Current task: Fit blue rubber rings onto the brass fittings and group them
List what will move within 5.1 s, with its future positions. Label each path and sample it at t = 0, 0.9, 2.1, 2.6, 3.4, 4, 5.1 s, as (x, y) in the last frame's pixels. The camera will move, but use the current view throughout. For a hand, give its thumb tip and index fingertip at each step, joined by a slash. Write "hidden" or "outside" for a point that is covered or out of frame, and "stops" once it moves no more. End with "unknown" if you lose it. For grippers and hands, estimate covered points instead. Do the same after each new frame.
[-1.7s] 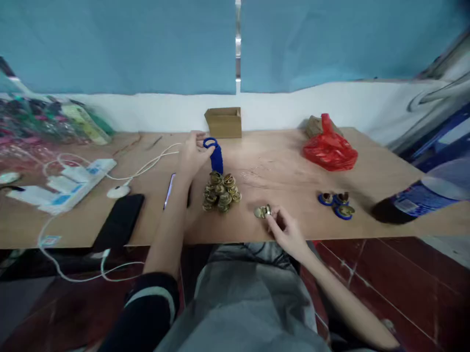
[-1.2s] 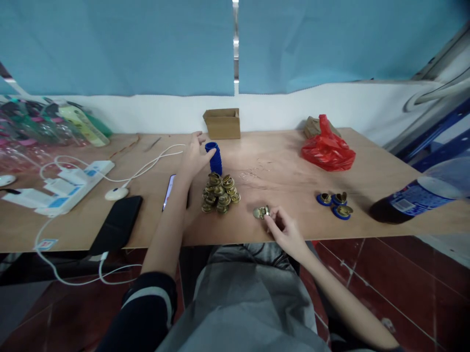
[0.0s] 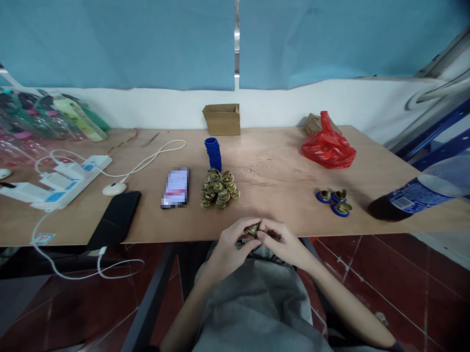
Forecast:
brass fitting: (253, 230) (238, 221) (191, 196) stops
blue rubber ring: (323, 198) (323, 198) (323, 198) (320, 197) (304, 198) (251, 221) (245, 228)
brass fitting: (324, 195) (324, 195) (324, 195) (324, 193) (308, 195) (252, 226) (246, 238)
left hand: (257, 240)/(260, 222) (246, 227)/(239, 211) (195, 199)/(197, 190) (195, 199)/(200, 189) (195, 197)/(197, 187) (250, 225)/(261, 224) (256, 248)/(255, 219)
right hand: (256, 231)/(266, 242) (262, 177)/(268, 185) (323, 196)/(323, 194) (327, 194)/(331, 191) (312, 190)/(309, 192) (258, 243)/(244, 238) (257, 233)/(252, 225)

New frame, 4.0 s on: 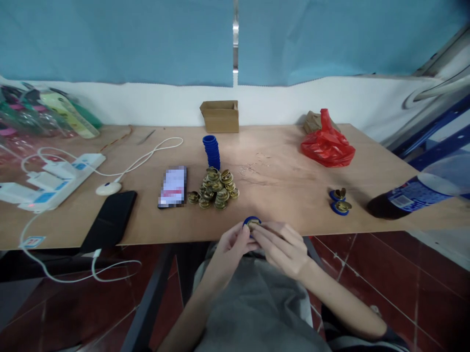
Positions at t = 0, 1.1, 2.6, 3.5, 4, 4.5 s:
blue rubber ring: (252, 221) (246, 229) (251, 227) (201, 162) (209, 135) (208, 136)
brass fitting: (254, 227) (248, 238) (255, 224) (258, 211) stops
left hand: (252, 225)/(262, 224) (258, 248)/(256, 218) (246, 229)/(250, 216) (209, 168)/(203, 152) (211, 141)/(207, 126) (213, 141)/(204, 121)
right hand: (260, 244)/(246, 239) (259, 233)/(254, 226) (260, 221)/(266, 228) (263, 212)/(266, 217) stops

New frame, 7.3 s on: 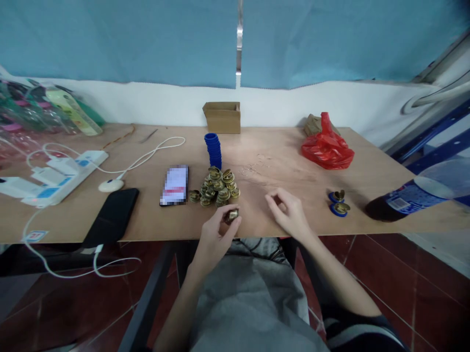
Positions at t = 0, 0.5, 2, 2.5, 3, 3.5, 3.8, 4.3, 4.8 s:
brass fitting: (231, 216) (220, 217) (196, 210) stops
blue rubber ring: (338, 212) (338, 212) (255, 219) (255, 224) (256, 229) (258, 231) (258, 233) (260, 231) (253, 227)
brass fitting: (341, 207) (341, 207) (256, 224) (257, 229) (258, 233) (259, 236) (258, 237) (258, 226) (254, 224)
left hand: (238, 219)/(237, 208) (223, 222)/(228, 216) (256, 229)/(254, 214) (254, 233)/(256, 221) (253, 235)/(258, 224) (250, 236)/(259, 229) (250, 235)/(258, 227) (248, 231)/(256, 227) (243, 227)/(245, 223)
right hand: (268, 197)/(268, 204) (277, 173)/(274, 166) (263, 230)/(258, 227) (264, 231)/(264, 220) (266, 233)/(265, 223) (266, 234)/(264, 225) (265, 233)/(262, 227) (262, 237)/(258, 228) (259, 233)/(256, 222)

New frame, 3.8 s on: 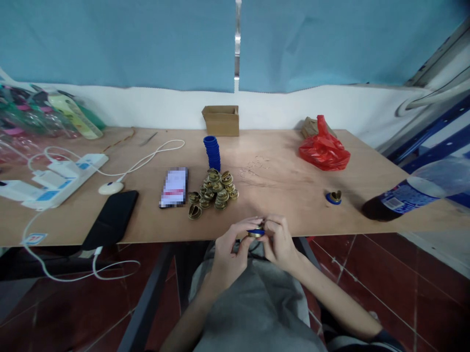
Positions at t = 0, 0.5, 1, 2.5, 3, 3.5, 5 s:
blue rubber ring: (256, 232) (258, 230) (251, 227) (208, 132) (210, 136) stops
brass fitting: (256, 236) (256, 225) (251, 223) (263, 206) (263, 206) (263, 200) (251, 233)
left hand: (248, 235)/(256, 226) (246, 231)/(255, 226) (242, 228)/(244, 223) (207, 134)/(203, 131) (207, 134)/(204, 136) (208, 140)/(209, 140) (247, 223)/(256, 231)
right hand: (263, 233)/(260, 227) (260, 236)/(256, 227) (257, 232)/(254, 221) (268, 210)/(261, 201) (268, 209)/(261, 202) (269, 213)/(261, 199) (255, 241)/(259, 248)

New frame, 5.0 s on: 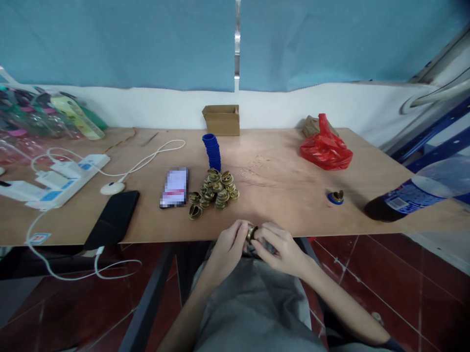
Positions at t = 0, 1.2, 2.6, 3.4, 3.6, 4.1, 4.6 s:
brass fitting: (250, 234) (214, 214) (210, 214) stops
blue rubber ring: (335, 200) hidden (250, 219) (248, 224) (250, 226) stops
brass fitting: (337, 196) hidden (252, 229) (251, 230) (252, 234) (255, 235) (251, 230)
left hand: (247, 223)/(256, 232) (215, 217)/(222, 207) (247, 223)/(256, 217) (254, 234)/(256, 219) (255, 237)/(258, 221) (260, 247)/(259, 219) (255, 238)/(254, 221)
right hand: (255, 241)/(259, 249) (309, 184)/(315, 178) (258, 226)/(258, 216) (262, 228)/(256, 221) (263, 228)/(258, 222) (264, 228)/(260, 223) (259, 230)/(255, 233)

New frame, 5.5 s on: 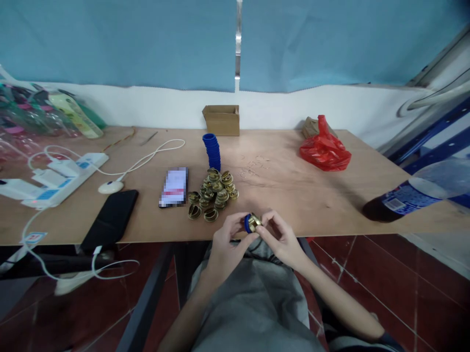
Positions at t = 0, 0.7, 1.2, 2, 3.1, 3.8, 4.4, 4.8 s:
blue rubber ring: (248, 224) (202, 133) (208, 136) stops
brass fitting: (253, 223) (258, 211) (258, 213) (251, 162) (246, 163) (250, 169) (196, 122) (191, 150)
left hand: (255, 233)/(247, 215) (205, 135)/(202, 130) (213, 135)/(206, 124) (248, 160)/(254, 157) (251, 167)/(248, 151) (253, 177)/(253, 162) (202, 128)/(199, 111) (199, 151)/(192, 150)
right hand: (259, 226)/(264, 230) (262, 214)/(265, 218) (262, 214)/(265, 219) (253, 171)/(253, 169) (251, 160)/(253, 171) (259, 170)/(256, 169) (254, 173)/(251, 172) (253, 174)/(249, 173)

